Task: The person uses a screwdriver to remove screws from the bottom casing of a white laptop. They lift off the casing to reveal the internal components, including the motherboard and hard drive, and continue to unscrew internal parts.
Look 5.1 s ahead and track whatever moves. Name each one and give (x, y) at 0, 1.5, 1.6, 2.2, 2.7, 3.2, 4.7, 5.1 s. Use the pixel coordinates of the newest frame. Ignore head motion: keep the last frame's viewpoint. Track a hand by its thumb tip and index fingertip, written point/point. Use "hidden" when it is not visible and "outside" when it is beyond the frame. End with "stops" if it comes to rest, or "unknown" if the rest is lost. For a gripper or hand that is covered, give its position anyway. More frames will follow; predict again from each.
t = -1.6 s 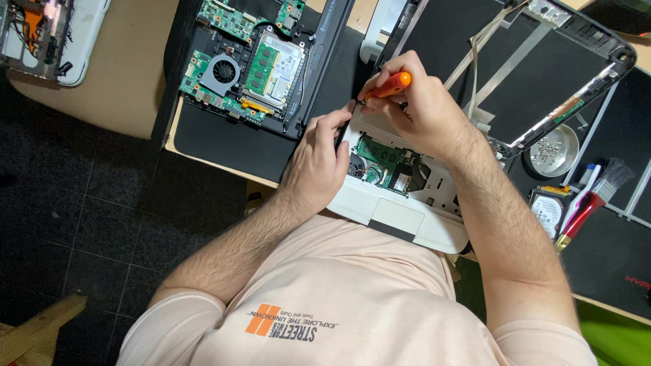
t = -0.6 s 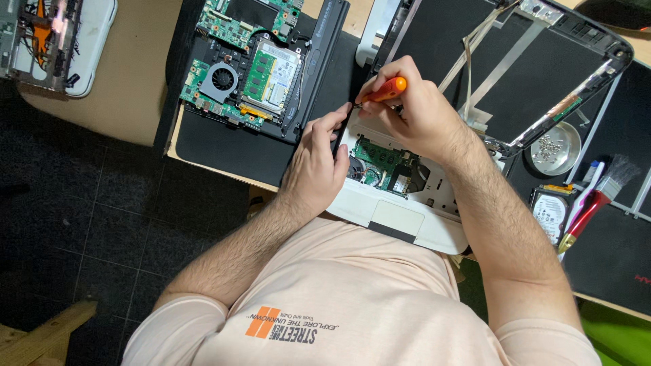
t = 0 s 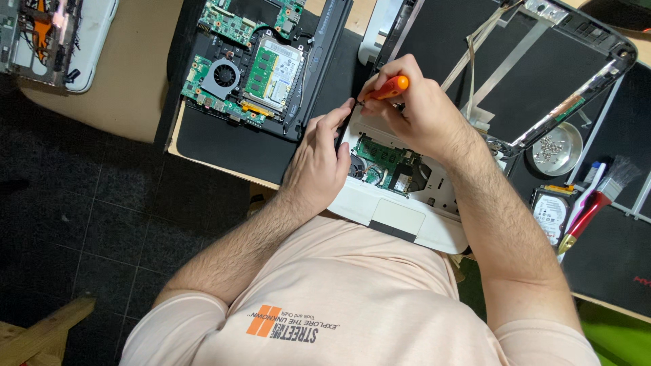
orange and red screwdriver: (386, 89) (384, 87) (383, 87) (347, 72) (339, 64) (354, 68) hidden hidden
left hand: (343, 145)/(347, 107) (344, 144)/(347, 112) (342, 146)/(348, 117) (340, 145)/(339, 130) (344, 144)/(338, 134) (343, 144)/(341, 132) (341, 148)/(341, 143) (346, 145)/(341, 133)
right hand: (377, 103)/(382, 81) (374, 96)/(379, 83) (374, 98)/(378, 81) (353, 95)/(336, 46) (343, 82)/(344, 67) (357, 83)/(339, 52) (321, 94)/(309, 61) (347, 110)/(312, 61)

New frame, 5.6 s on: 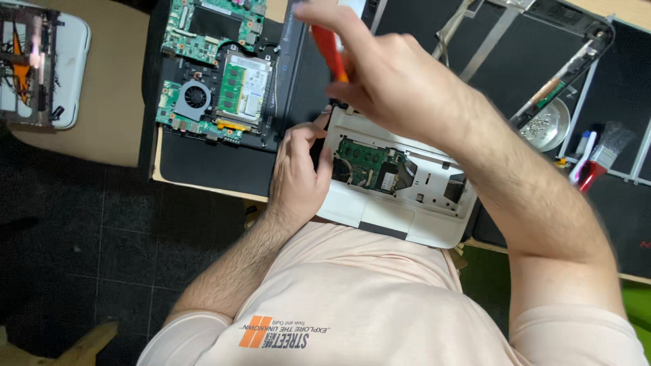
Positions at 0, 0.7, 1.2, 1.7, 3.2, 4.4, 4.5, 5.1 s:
orange and red screwdriver: (332, 56) (441, 170) (474, 175) (477, 182) (538, 160) (495, 163) (495, 163) hidden
left hand: (326, 147)/(320, 134) (325, 108)/(328, 103) (405, 177)/(406, 165) (425, 189)/(426, 184) (329, 137)/(352, 129) stops
right hand: (338, 92)/(309, 12) (426, 190)/(453, 136) (456, 184)/(511, 155) (450, 189)/(507, 169) (508, 153)/(579, 150) (501, 175)/(499, 172) (499, 174)/(499, 172) (493, 169)/(490, 159)

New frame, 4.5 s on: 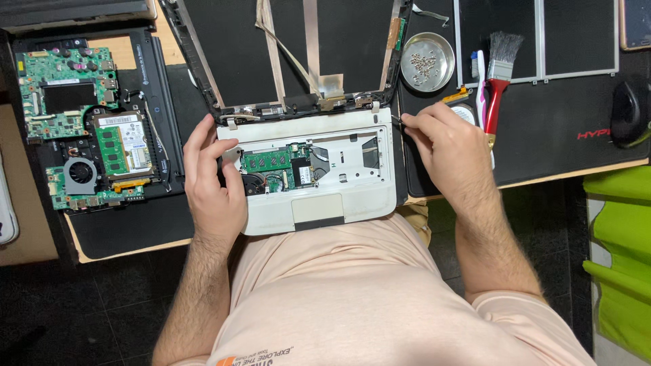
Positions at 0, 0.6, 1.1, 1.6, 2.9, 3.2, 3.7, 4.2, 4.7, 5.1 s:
orange and red screwdriver: (398, 118) hidden hidden hidden (446, 145) (424, 150) (432, 154) (431, 156) (416, 161) (428, 169)
white laptop: (305, 130) (305, 130) (305, 130) (305, 130) (302, 130) (304, 127) (302, 116) stops
left hand: (224, 160)/(235, 143) (223, 160)/(235, 143) (234, 163)/(234, 146) (306, 217)/(264, 154) (306, 227)/(278, 178) (299, 212)/(269, 162) (270, 184)/(250, 151) (289, 192)/(244, 138) (292, 194)/(234, 129) (293, 200)/(237, 132)
right hand: (406, 127)/(405, 124) (399, 124)/(392, 116) (407, 151)/(398, 143) (411, 162)/(403, 159) (435, 143)/(446, 133) (418, 149)/(423, 138) (413, 154)/(434, 143) (410, 152)/(434, 147) (393, 159)/(408, 154) (403, 167)/(423, 166)

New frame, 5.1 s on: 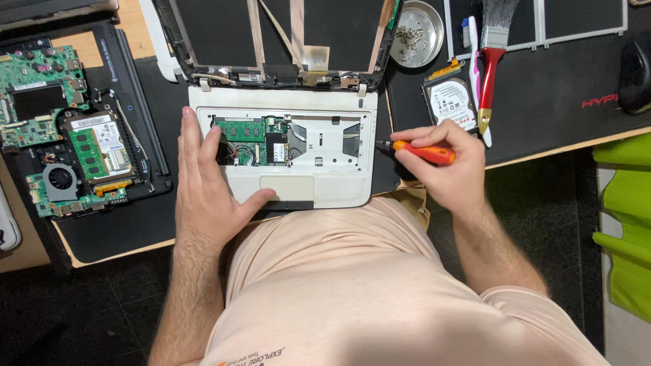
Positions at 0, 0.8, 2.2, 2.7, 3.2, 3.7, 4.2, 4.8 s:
orange and red screwdriver: (421, 153) (410, 138) (415, 153) (414, 152) (408, 167) (402, 158) (387, 170) (369, 184)
white laptop: (283, 104) (285, 107) (266, 97) (267, 95) (267, 95) (267, 95) (267, 95) (274, 96)
left hand: (282, 193)/(217, 126) (291, 213)/(255, 171) (289, 203)/(250, 165) (288, 200)/(251, 164) (289, 201)/(252, 164) (290, 200)/(252, 163) (292, 200)/(255, 163) (311, 202)/(270, 167)
right hand: (395, 152)/(415, 149) (387, 143)/(390, 134) (389, 158)/(391, 151) (386, 161)/(389, 152) (391, 162)/(390, 153) (394, 159)/(397, 154) (388, 163)/(376, 157) (380, 190)/(371, 184)

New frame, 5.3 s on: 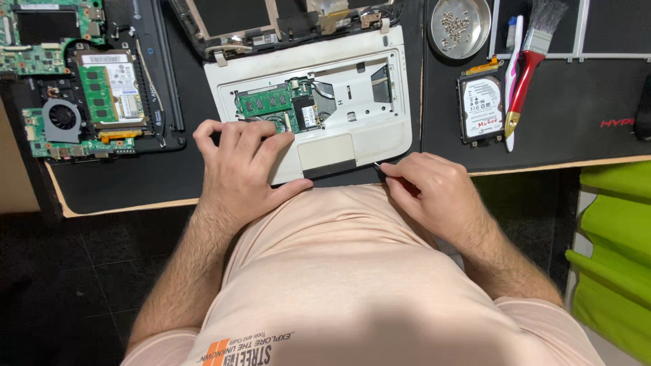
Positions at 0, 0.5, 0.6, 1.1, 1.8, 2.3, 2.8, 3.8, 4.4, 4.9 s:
orange and red screwdriver: (380, 167) hidden hidden hidden (339, 185) (377, 172) (358, 175) (311, 193) (309, 198) (261, 198)
left hand: (317, 183)/(290, 136) (318, 182)/(291, 138) (318, 183)/(290, 137) (317, 183)/(291, 138) (290, 196)/(268, 157) (273, 187)/(230, 140) (272, 185)/(222, 128) (264, 190)/(219, 128) stops
right hand: (390, 175)/(384, 172) (391, 170)/(388, 174) (387, 168)/(391, 173) (382, 172)/(386, 172) (350, 183)/(340, 183) (360, 182)/(385, 159) (348, 181)/(358, 170) (297, 199)/(307, 188) (297, 202)/(304, 192) (274, 229)/(295, 228)

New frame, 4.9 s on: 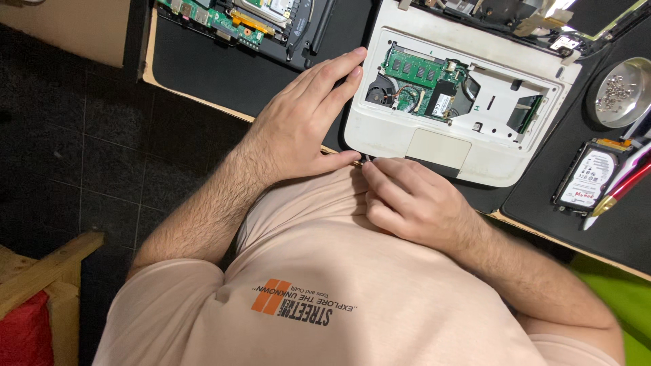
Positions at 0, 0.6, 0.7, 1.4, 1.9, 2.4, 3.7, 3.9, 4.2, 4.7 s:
orange and red screwdriver: (365, 161) (398, 201) (416, 175) (401, 88) (394, 100) (362, 79) (462, 137) (454, 135) (459, 135) (452, 139)
left hand: (355, 151)/(363, 71) (360, 149)/(360, 69) (359, 150)/(360, 70) (366, 148)/(345, 101) (367, 149)/(344, 105) (367, 149)/(348, 103) (367, 154)/(353, 94) (369, 157)/(353, 92) (372, 155)/(356, 86) (370, 156)/(355, 85)
right hand: (363, 197)/(387, 205) (380, 194)/(368, 182) (393, 176)/(385, 174) (369, 92)/(388, 82) (364, 102)/(384, 91) (356, 96)/(368, 77) (438, 178)/(466, 130) (441, 179)/(468, 133) (443, 179)/(462, 124) (444, 180)/(463, 137)

